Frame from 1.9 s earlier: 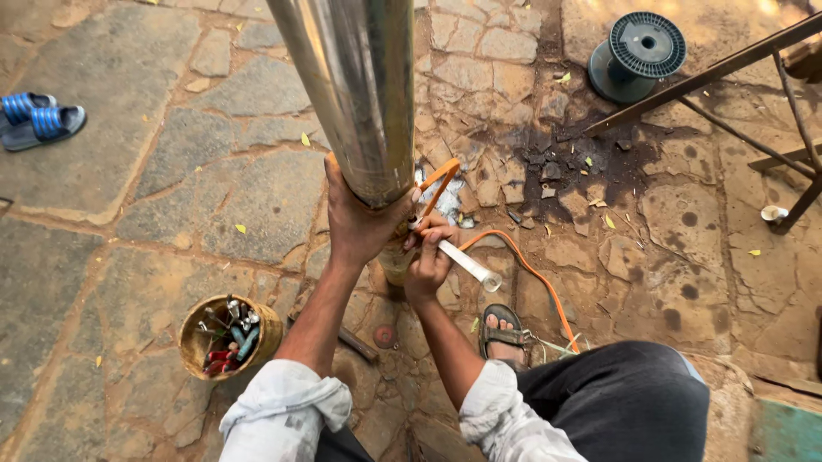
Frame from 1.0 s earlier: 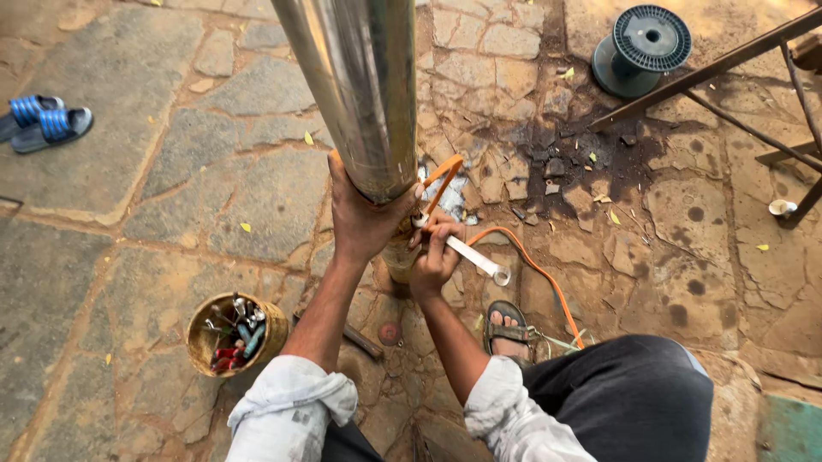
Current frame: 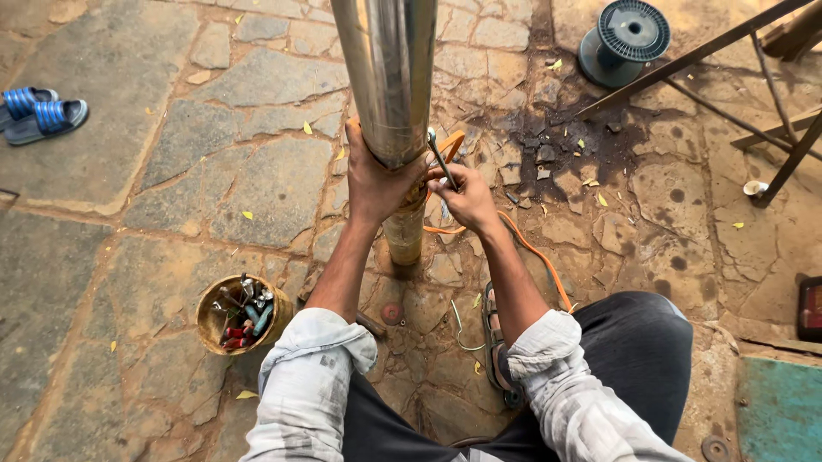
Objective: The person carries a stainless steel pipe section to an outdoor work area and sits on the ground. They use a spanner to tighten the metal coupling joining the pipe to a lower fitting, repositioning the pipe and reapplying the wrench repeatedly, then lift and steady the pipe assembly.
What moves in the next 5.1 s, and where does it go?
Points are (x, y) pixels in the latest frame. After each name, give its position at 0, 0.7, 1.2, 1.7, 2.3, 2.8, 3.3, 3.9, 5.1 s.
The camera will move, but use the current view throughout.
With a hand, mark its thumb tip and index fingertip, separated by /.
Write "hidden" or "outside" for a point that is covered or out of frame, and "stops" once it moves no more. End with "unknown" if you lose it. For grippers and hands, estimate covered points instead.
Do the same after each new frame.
stainless steel pipe assembly with rusty coupling: (392, 113) (389, 113) (388, 113) (387, 110) (388, 118) (387, 127) (378, 134) (367, 137) (398, 181)
silver combination spanner: (442, 162) (448, 159) (441, 160) (438, 162) (439, 166) (438, 165) (433, 167) (445, 158) (413, 288)
left hand: (423, 157)/(377, 120) (424, 159)/(375, 122) (424, 158)/(376, 124) (424, 158)/(377, 124) (426, 156)/(376, 124) (422, 157)/(371, 121) (409, 159)/(363, 124) (402, 158)/(341, 116) (368, 242)/(355, 248)
right hand: (420, 187)/(423, 175) (423, 187)/(423, 183) (422, 187)/(423, 181) (418, 186)/(421, 179) (422, 183)/(421, 174) (422, 181)/(422, 172) (418, 191)/(418, 182) (428, 187)/(432, 182) (414, 274)/(404, 284)

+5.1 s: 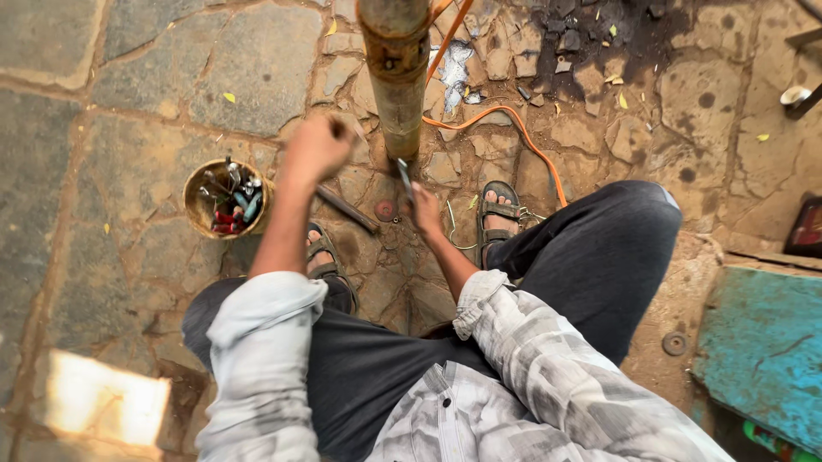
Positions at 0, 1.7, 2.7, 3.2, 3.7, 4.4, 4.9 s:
stainless steel pipe assembly with rusty coupling: (396, 51) hidden hidden outside outside outside outside
silver combination spanner: (407, 182) (324, 76) (317, 62) (314, 77) (343, 83) (343, 96) (313, 164)
left hand: (359, 124)/(346, 132) (265, 21)/(313, 36) (254, 14)/(298, 34) (393, 46)/(360, 33) (433, 56)/(400, 32) (421, 61)/(405, 33) (375, 72)/(369, 54)

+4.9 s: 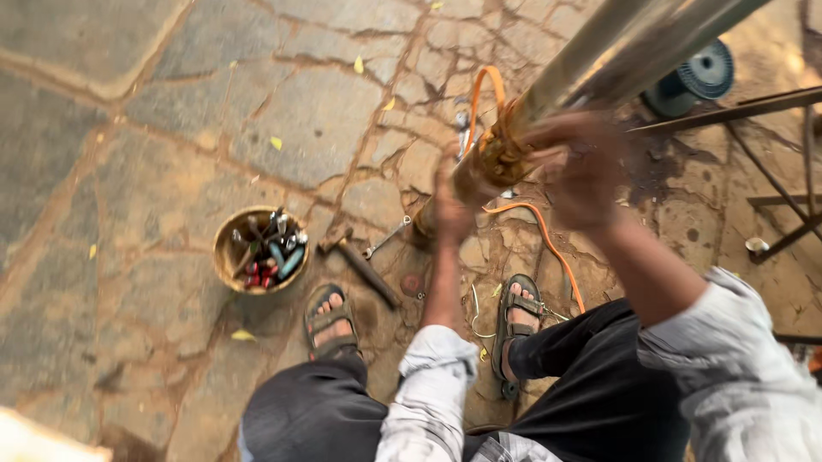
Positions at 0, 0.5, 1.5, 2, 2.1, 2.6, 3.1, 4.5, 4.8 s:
stainless steel pipe assembly with rusty coupling: (559, 103) (568, 110) (563, 71) stops
silver combination spanner: (388, 237) (385, 233) (397, 199) (427, 166) (424, 168) (452, 208) (463, 210) (429, 179) (435, 172)
left hand: (477, 168)/(471, 150) (407, 231)/(403, 214) (368, 187)/(398, 188) (357, 142)/(401, 159) (354, 150)/(398, 167) (418, 176)/(431, 203) (480, 168)/(476, 164) (384, 148)/(396, 156) (383, 150)/(404, 153)
right hand: (525, 155)/(529, 134) (621, 91)/(697, 27) (554, 59)/outside (548, 74)/outside (547, 76)/outside (541, 76)/outside (535, 69)/outside (536, 64)/outside (538, 69)/outside

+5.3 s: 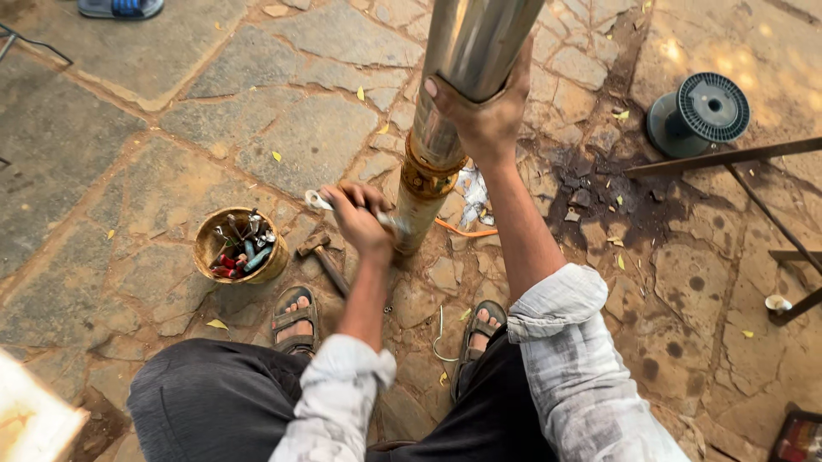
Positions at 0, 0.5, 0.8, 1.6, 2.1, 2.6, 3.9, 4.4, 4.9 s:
silver combination spanner: (357, 213) (354, 183) (358, 190) (359, 183) (357, 189) (349, 194) (358, 202) (377, 241) (360, 176)
left hand: (323, 188)/(359, 200) (320, 154)/(359, 168) (324, 156)/(362, 172) (347, 143)/(373, 174) (344, 148)/(368, 179) (336, 156)/(359, 184) (347, 166)/(374, 188) (359, 187)/(391, 207) (344, 141)/(382, 173)

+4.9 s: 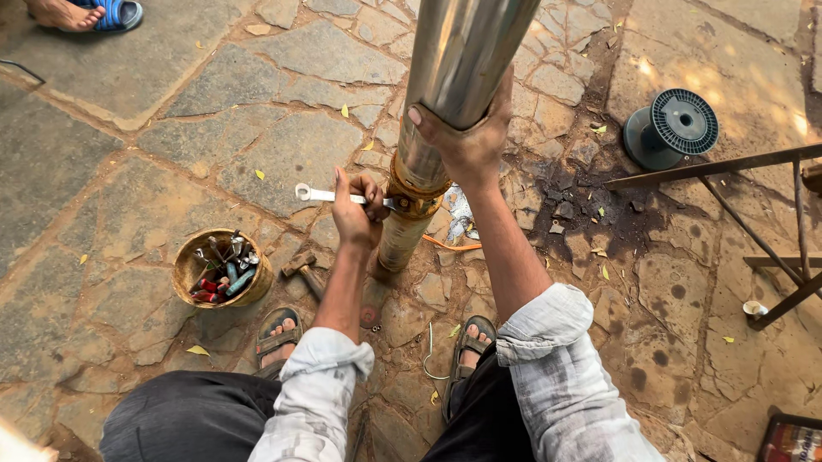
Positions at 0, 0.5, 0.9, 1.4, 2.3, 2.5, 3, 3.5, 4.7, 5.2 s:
stainless steel pipe assembly with rusty coupling: (443, 113) (443, 113) (444, 114) (440, 118) (442, 111) (434, 107) (426, 102) stops
silver combination spanner: (345, 198) (340, 202) (383, 263) (341, 197) (384, 204) (368, 194) (371, 207) stops
left hand: (328, 163)/(367, 194) (314, 165)/(361, 194) (355, 224)/(385, 219) (308, 163)/(351, 179) (410, 199)/(395, 202) (407, 195)/(390, 195) (404, 195)/(391, 189) (403, 198)/(390, 190) (399, 202)/(389, 193) (404, 193)/(389, 186)
right hand: (414, 117)/(476, 53) (416, 117)/(474, 52) (413, 117)/(475, 50) (410, 117)/(473, 53) (402, 117)/(454, 59) (400, 118)/(448, 57) (388, 121)/(446, 52) stops

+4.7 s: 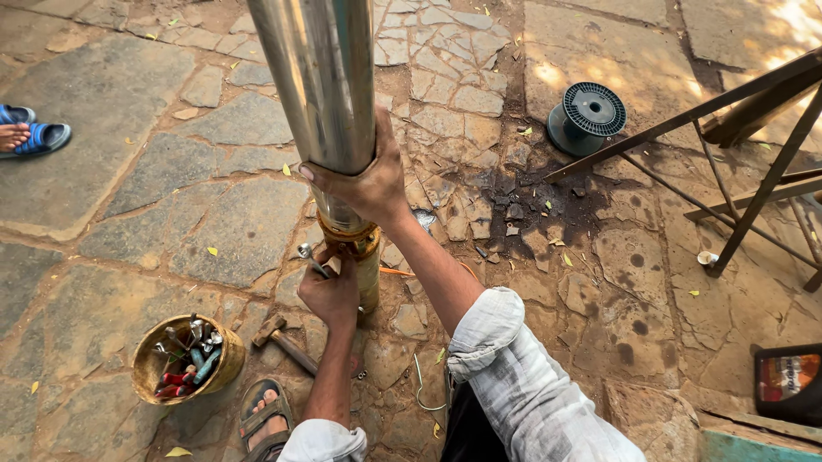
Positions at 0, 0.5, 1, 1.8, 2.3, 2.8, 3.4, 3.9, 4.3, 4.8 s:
stainless steel pipe assembly with rusty coupling: (334, 148) (334, 151) (334, 148) (355, 178) (354, 194) (353, 208) (330, 173) (347, 168) (367, 161) (375, 167)
silver combination spanner: (316, 264) (318, 260) (320, 265) (326, 319) (341, 394) (303, 353) (260, 247) (272, 245) (251, 248) (275, 260)
left hand: (344, 246)/(332, 241) (345, 238)/(329, 234) (345, 238)/(335, 236) (331, 277)/(330, 285) (355, 362)/(348, 390) (265, 341)/(291, 333) (210, 231)/(248, 237) (237, 221)/(272, 234) (289, 225)/(284, 223) (296, 236)/(311, 228)
right hand: (303, 178)/(341, 107) (305, 178)/(342, 110) (304, 177)/(343, 107) (325, 166)/(366, 107) unknown

